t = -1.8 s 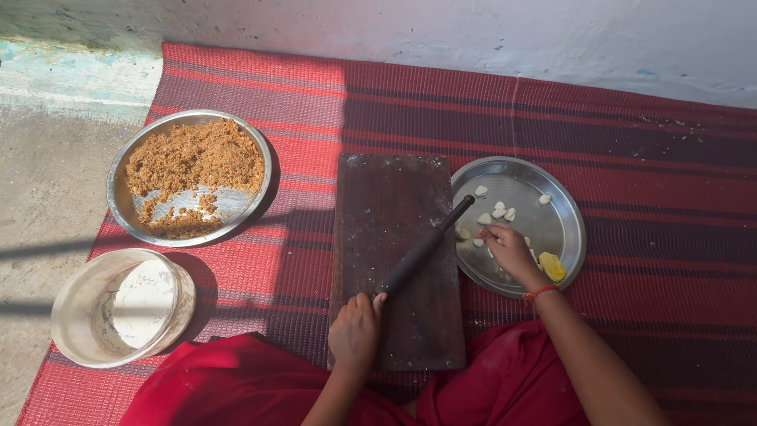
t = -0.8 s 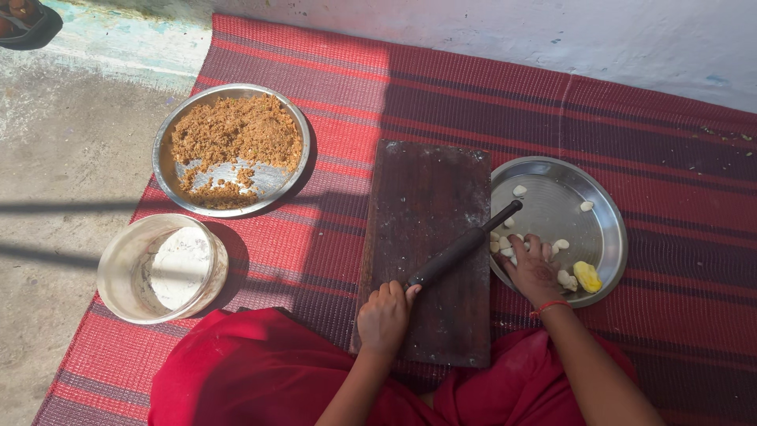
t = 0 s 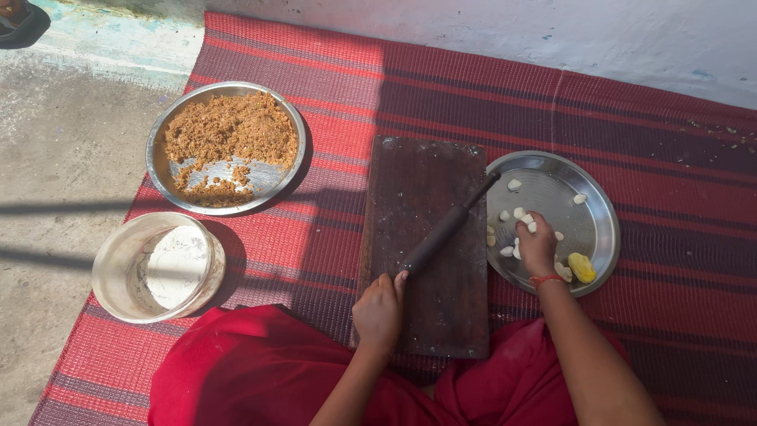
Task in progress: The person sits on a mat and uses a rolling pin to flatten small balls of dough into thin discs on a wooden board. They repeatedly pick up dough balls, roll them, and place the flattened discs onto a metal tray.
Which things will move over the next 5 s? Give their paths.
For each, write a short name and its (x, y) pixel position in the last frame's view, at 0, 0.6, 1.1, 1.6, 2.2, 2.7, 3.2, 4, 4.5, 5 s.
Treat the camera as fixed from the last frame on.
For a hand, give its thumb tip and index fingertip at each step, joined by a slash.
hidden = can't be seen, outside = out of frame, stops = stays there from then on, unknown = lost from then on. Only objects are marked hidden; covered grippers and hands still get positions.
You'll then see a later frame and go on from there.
dark wooden rolling pin: (434, 240) (403, 219) (404, 218) (393, 213) (406, 219) stops
bunch of small dough balls: (526, 227) (431, 220) (428, 214) (428, 214) (428, 214) (428, 214) (428, 214) (431, 226) (432, 239) (432, 239)
left hand: (405, 274)/(389, 293) (392, 267)/(378, 286) (389, 269)/(378, 286) (385, 263)/(380, 278) (394, 264)/(384, 281) stops
right hand: (517, 222)/(524, 212) (422, 215)/(427, 190) (531, 264)/(548, 248) (521, 214)/(535, 207) (555, 179)/(570, 173) (504, 242)/(509, 226) (498, 256)/(513, 241) (420, 253)/(418, 227) (529, 243)/(551, 241) (498, 248)/(498, 236)

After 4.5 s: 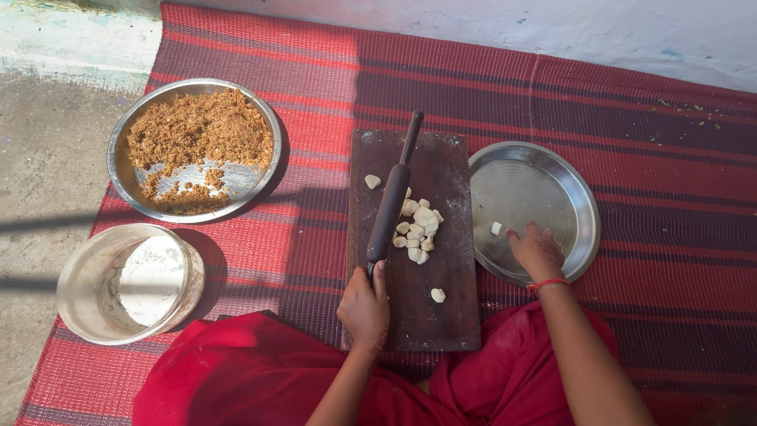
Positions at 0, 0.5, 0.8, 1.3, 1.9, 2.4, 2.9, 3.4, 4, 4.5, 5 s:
dark wooden rolling pin: (389, 213) (390, 213) (383, 214) (381, 217) (384, 217) (387, 218) (387, 219) (383, 217) (362, 212) (368, 213) (366, 218)
bunch of small dough balls: (414, 232) (414, 232) (414, 232) (414, 232) (414, 232) (414, 232) (414, 232) (414, 232) (403, 196) (410, 190) (407, 203)
large lump of dough: (427, 220) (427, 220) (427, 220) (427, 220) (427, 220) (427, 220) (444, 215) (567, 246) stops
small beige dough scrap: hidden hidden hidden (438, 230) (476, 243) (507, 251) (535, 257) stops
left hand: (379, 264)/(368, 284) (381, 263)/(370, 284) (378, 262)/(368, 282) (374, 266)/(366, 283) (376, 266)/(368, 283) (377, 266)/(370, 286) (377, 267)/(369, 285) (374, 270)/(369, 282) (365, 267)/(365, 274) stops
right hand: (507, 231)/(529, 228) (478, 238)/(477, 226) (460, 234)/(459, 224) (440, 247)/(436, 230) (477, 243)/(471, 236) (487, 224)/(486, 216) (450, 213)/(446, 200) (440, 280)/(457, 241) (374, 221)/(392, 178) (379, 211)/(380, 185) (411, 249)/(422, 237)

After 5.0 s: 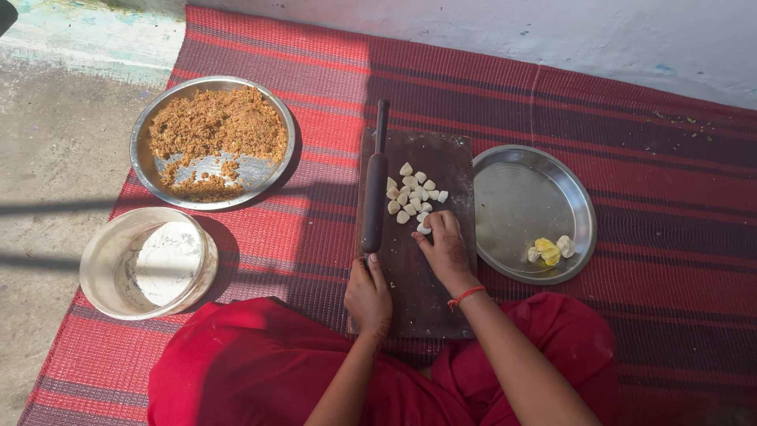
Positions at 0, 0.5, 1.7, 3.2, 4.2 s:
dark wooden rolling pin: (374, 204) (385, 203) (446, 262) (445, 267) (425, 311)
steel plate of brown crumbly filling: (213, 142) (213, 142) (207, 135) (429, 91) (423, 89)
small white dough piece: (423, 228) (422, 270) (422, 270) (422, 270) hidden
left hand: (372, 256)/(370, 267) (378, 257)/(380, 265) (234, 175)/(233, 179) (406, 109)/(406, 127) (404, 326)/(366, 319)
right hand: (416, 235)/(426, 224) (417, 254)/(423, 239) (465, 278)/(439, 277) (464, 281)/(439, 281) (416, 222)/(414, 194)

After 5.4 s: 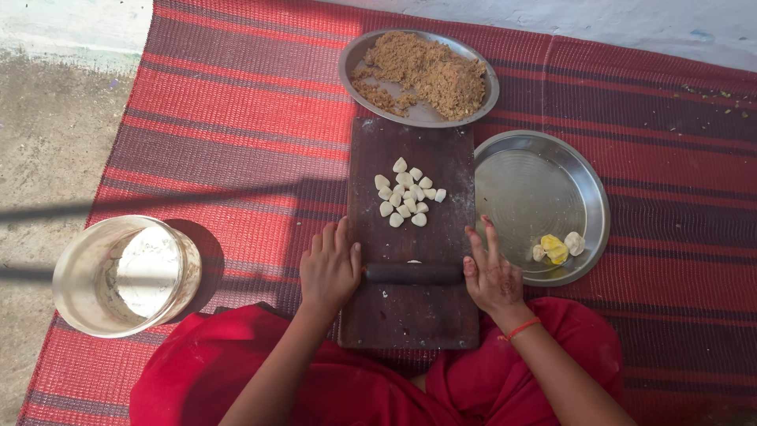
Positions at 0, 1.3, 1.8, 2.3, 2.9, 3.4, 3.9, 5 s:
dark wooden rolling pin: (413, 273) (427, 327) (424, 317) (410, 291) (419, 248) (422, 298) (433, 314) (433, 315)
small white dough piece: (414, 265) (412, 270) (407, 269) (403, 275) (409, 265) (407, 264) (410, 282) (481, 176)
left hand: (358, 240)/(342, 217) (403, 311)/(379, 326) (398, 306)/(377, 326) (355, 278)/(339, 247) (362, 228)/(349, 190) (383, 303)/(368, 317) stops
right hand: (471, 256)/(470, 228) (401, 271)/(410, 243) (420, 280)/(423, 257) (464, 261)/(462, 227) (474, 216)/(474, 186) (441, 256)/(461, 227) (410, 275)/(415, 269) (371, 229)/(391, 191)

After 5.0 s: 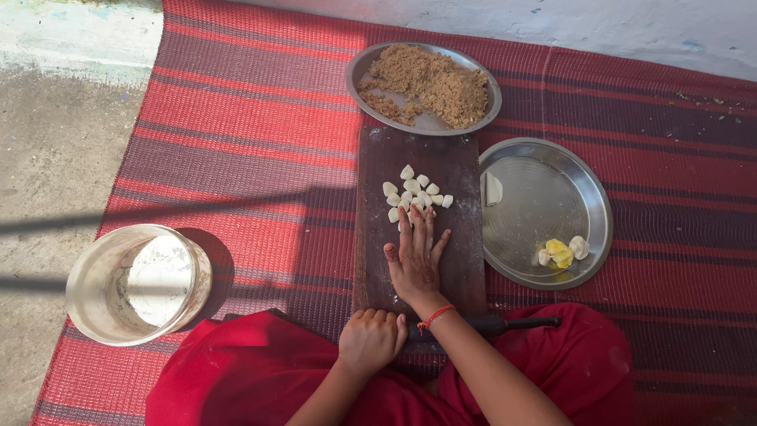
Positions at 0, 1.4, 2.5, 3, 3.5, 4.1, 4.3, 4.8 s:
dark wooden rolling pin: (450, 328) (430, 289) (440, 324) (426, 263) (417, 241) (427, 275) (424, 276) (426, 292)
small white dough piece: hidden (423, 271) (423, 295) (413, 263) stops
left hand: (403, 317)/(387, 333) (376, 275)/(361, 237) (404, 314)/(382, 328) (372, 237)/(357, 257) (359, 218)/(343, 198) (372, 268)/(357, 236) (368, 271)/(352, 237) (376, 291)/(362, 308)
right hand: (388, 244)/(406, 206) (487, 264)/(480, 225) (418, 281)/(419, 272) (476, 244)/(475, 228) (469, 226)/(464, 195) (475, 253)/(471, 221) (475, 257)/(470, 225) (472, 262)/(476, 224)

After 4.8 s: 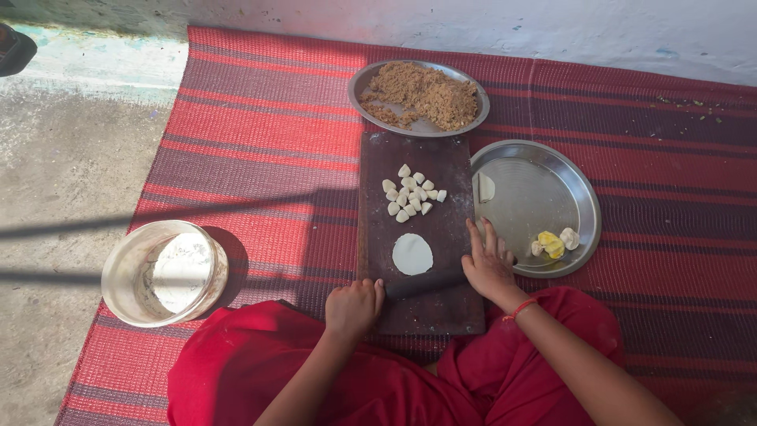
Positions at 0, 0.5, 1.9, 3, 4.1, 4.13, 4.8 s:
dark wooden rolling pin: (426, 283) (444, 307) (447, 312) (449, 311) (451, 317) (450, 317) (439, 306)
small white dough piece: (484, 188) (484, 188) (484, 188) (487, 179) (469, 170) stops
small white dough piece: (413, 254) (412, 268) (481, 161) stops
left hand: (380, 282)/(367, 298) (397, 295)/(383, 313) (394, 297)/(383, 315) (398, 297)/(384, 316) (398, 299)/(386, 315) (399, 299)/(386, 315) (397, 296)/(382, 320)
right hand: (468, 255)/(471, 220) (414, 271)/(421, 259) (498, 191)/(505, 201) (499, 182)/(506, 184) (404, 247)/(408, 219) (400, 246)/(404, 216) (423, 219)/(424, 190)

